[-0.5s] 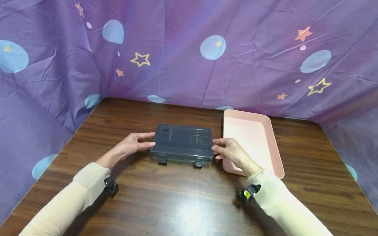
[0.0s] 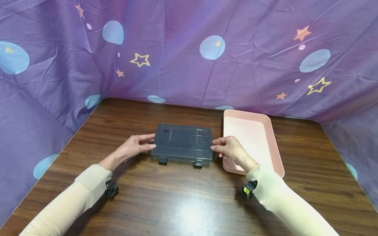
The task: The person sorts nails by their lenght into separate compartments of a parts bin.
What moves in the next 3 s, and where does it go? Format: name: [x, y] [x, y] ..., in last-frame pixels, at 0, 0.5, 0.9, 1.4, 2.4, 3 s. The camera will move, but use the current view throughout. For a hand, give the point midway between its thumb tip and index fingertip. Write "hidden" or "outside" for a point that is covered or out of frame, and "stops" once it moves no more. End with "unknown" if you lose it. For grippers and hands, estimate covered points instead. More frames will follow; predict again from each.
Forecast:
left hand: [161, 140] [162, 140] [162, 141] [163, 144] [164, 151] [165, 151]
right hand: [217, 145] [217, 145] [217, 146] [216, 152] [210, 158] [210, 157]

